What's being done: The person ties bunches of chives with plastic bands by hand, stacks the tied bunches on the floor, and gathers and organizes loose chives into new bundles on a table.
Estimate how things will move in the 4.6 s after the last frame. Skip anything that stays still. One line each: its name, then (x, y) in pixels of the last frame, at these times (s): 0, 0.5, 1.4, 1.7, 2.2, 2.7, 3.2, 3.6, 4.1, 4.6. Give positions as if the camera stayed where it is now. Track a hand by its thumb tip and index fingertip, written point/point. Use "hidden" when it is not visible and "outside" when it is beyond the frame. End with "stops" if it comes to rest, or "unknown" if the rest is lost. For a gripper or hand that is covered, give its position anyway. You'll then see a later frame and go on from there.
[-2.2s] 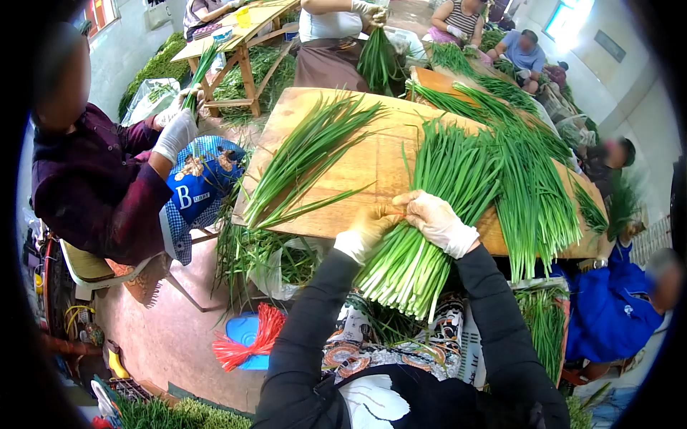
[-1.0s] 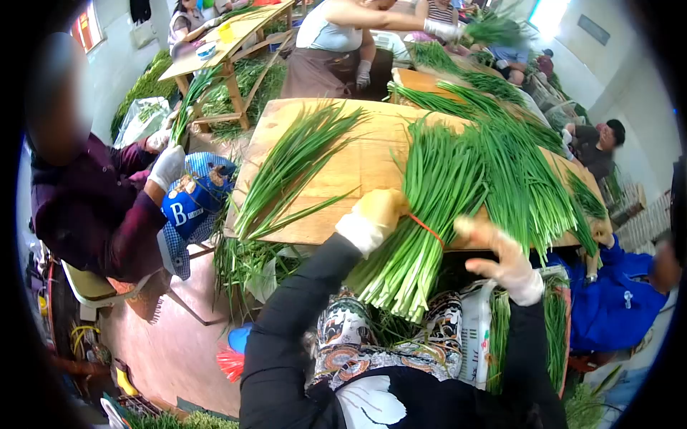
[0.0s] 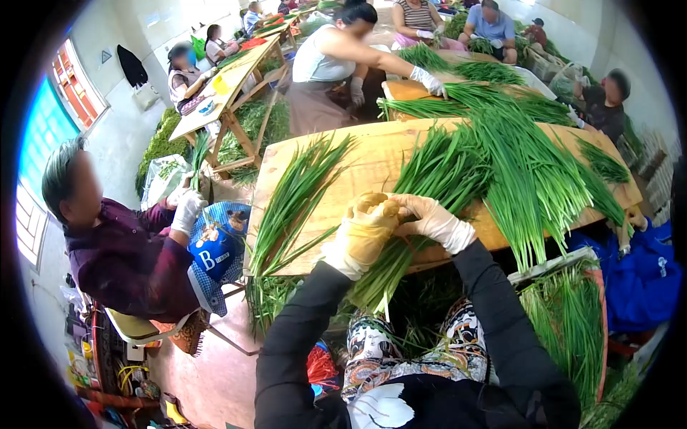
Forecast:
thick bunch of chives: (421, 202) (422, 201) (434, 213) (439, 212) (431, 217) (439, 160) (411, 116) (404, 85) (399, 102) (448, 178)
red plastic band: (399, 227) (400, 235) hidden hidden (420, 254) (438, 239) (430, 224) (422, 198) (411, 202) (417, 202)
left hand: (391, 224)/(396, 213) (390, 230)/(368, 192) (407, 248)/(408, 233) (399, 248)/(409, 235) (403, 241)/(390, 232) (437, 227)/(423, 185) (420, 234)/(401, 190) (449, 221)/(432, 194) (430, 229)/(424, 207) (414, 245)/(371, 200)
right hand: (395, 233)/(388, 196) (392, 227)/(389, 219) (415, 244)/(415, 238) (416, 250)/(417, 246) (445, 252)/(441, 246) (445, 210)/(453, 178) (473, 209)/(470, 164) (415, 237)/(438, 174) (412, 226)/(416, 188) (387, 276)/(383, 275)

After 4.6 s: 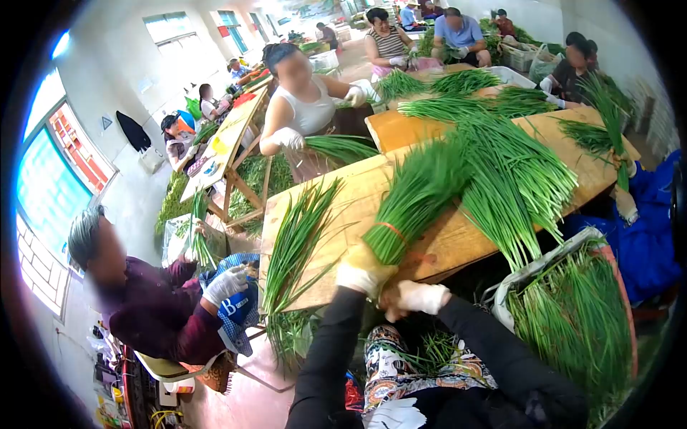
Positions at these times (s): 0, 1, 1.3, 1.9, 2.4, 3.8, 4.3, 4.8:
thick bunch of chives: (413, 201) (424, 207) (419, 208) (402, 206) (405, 201) (399, 209) (387, 199) (420, 225)
red plastic band: (389, 228) (400, 237) (399, 237) (386, 232) (387, 228) (384, 239) (364, 221) (391, 252)
left hand: (391, 267)/(350, 235) (427, 285)/(387, 242) (425, 285)/(387, 243) (390, 266)/(366, 227) (399, 271)/(359, 221) (393, 273)/(358, 225) (357, 246)/(358, 222) (378, 244)/(353, 226)
right hand: (378, 299)/(377, 298) (416, 241)/(421, 238) (413, 244)/(420, 242) (413, 241)/(423, 239) (396, 237)/(403, 236) (425, 212)/(426, 226) (407, 203)/(403, 200) (397, 222)/(393, 213)

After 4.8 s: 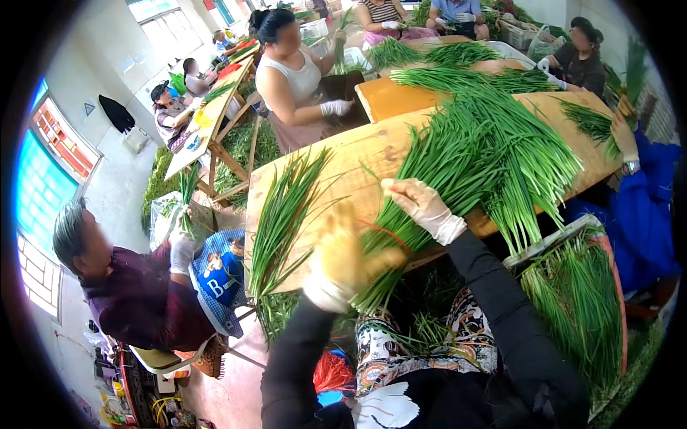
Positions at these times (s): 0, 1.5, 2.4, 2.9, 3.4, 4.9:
thick bunch of chives: (419, 204) (401, 198) (409, 200) (410, 201) (412, 202) (396, 187)
red plastic band: (386, 233) (369, 227) (372, 228) (373, 234) (368, 231) (369, 223)
left hand: (373, 226)/(344, 204) (358, 242)/(344, 220) (383, 268)/(351, 229) (386, 268)/(356, 234) (374, 256)/(357, 234) (375, 256)/(340, 211)
right hand: (392, 200)/(388, 190) (384, 243)/(390, 239) (379, 240)/(392, 237) (385, 248)/(387, 250) (373, 253)/(380, 246) (379, 234)/(388, 231)

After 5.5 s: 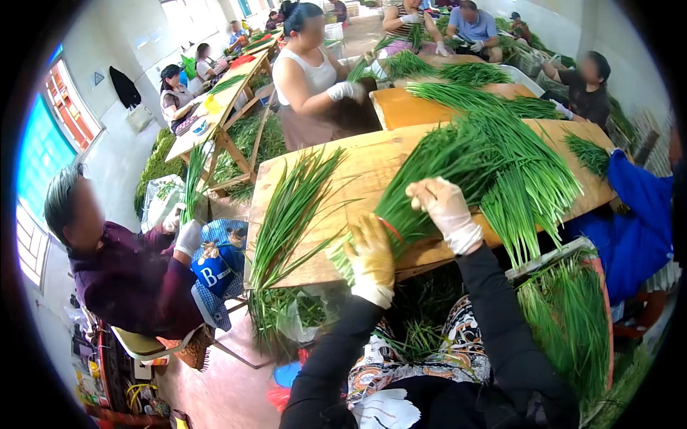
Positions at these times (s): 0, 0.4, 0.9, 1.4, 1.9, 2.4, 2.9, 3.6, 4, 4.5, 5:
thick bunch of chives: (413, 195) (426, 202) (436, 218) (435, 198) (442, 218) (435, 216) (431, 215) (431, 213) (433, 214) (446, 214) (411, 214)
red plastic band: (391, 228) (400, 232) (414, 248) (406, 212) (387, 234) (393, 239) (388, 236) hidden hidden (411, 234) hidden
left hand: (380, 244)/(370, 217) (399, 269)/(398, 240) (402, 290)/(365, 225) (374, 254)/(362, 197) (397, 273)/(352, 201) (392, 271)/(361, 222) (397, 266)/(361, 222) (393, 236)/(387, 216) (396, 250)/(380, 216) (389, 248)/(378, 222) (400, 234)/(387, 216)
right hand: (413, 188)/(414, 197) (359, 208)/(388, 205) (395, 239)/(397, 216) (438, 218)/(411, 178) (396, 225)/(412, 180) (366, 213)/(382, 209) (372, 202)/(372, 207) (383, 211)/(383, 216) (378, 221)/(380, 227) (397, 265)/(396, 264) (423, 221)/(410, 211)

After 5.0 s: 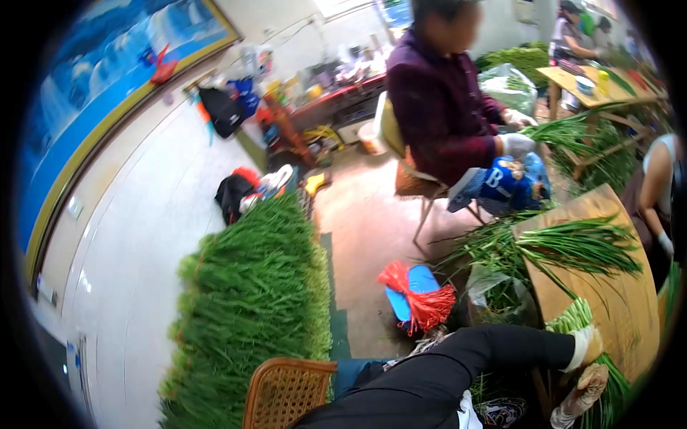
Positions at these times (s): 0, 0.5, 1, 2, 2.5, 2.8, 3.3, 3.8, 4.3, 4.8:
thick bunch of chives: (596, 365) (598, 351) (570, 365) (145, 253) (198, 291) (197, 290) (177, 292) (195, 297) (186, 292) (189, 291)
red plastic band: hidden hidden hidden (163, 282) (190, 295) (201, 299) (174, 298) (198, 300) (195, 295) (192, 289)
left hand: (581, 362)/(595, 342) (581, 352)/(587, 341) (534, 373)/(542, 357) (186, 256)/(187, 250) (218, 287)/(215, 311) (221, 288)/(213, 311) (183, 286)/(192, 286) (210, 293)/(209, 316) (213, 275)/(190, 270) unknown
right hand: (590, 380)/(599, 365) (595, 367)/(610, 356) (556, 352)/(555, 341) (199, 282)/(179, 277) (323, 258)/(324, 258) (385, 264)/(387, 266) (387, 261)/(388, 261) (412, 268)/(414, 270) (425, 280)/(426, 281) (396, 282)/(404, 284)

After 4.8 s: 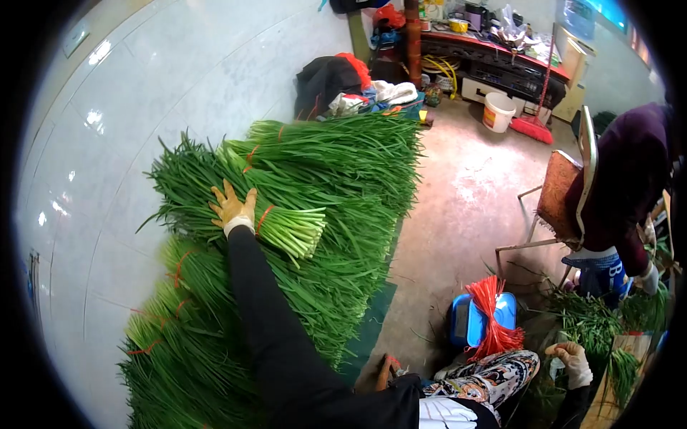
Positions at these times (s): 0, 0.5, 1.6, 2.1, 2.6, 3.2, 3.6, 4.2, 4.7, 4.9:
bundle of red plastic bands: (492, 319) (492, 319) (492, 319) (492, 319) (486, 320) (510, 329) (520, 351) (518, 356) (485, 313) (470, 308)
right hand: (556, 349)/(554, 351) (571, 390)/(570, 388) outside outside (534, 428)/outside (543, 397)/(538, 396) (546, 383)/(537, 384) (552, 390)/(545, 387) unknown

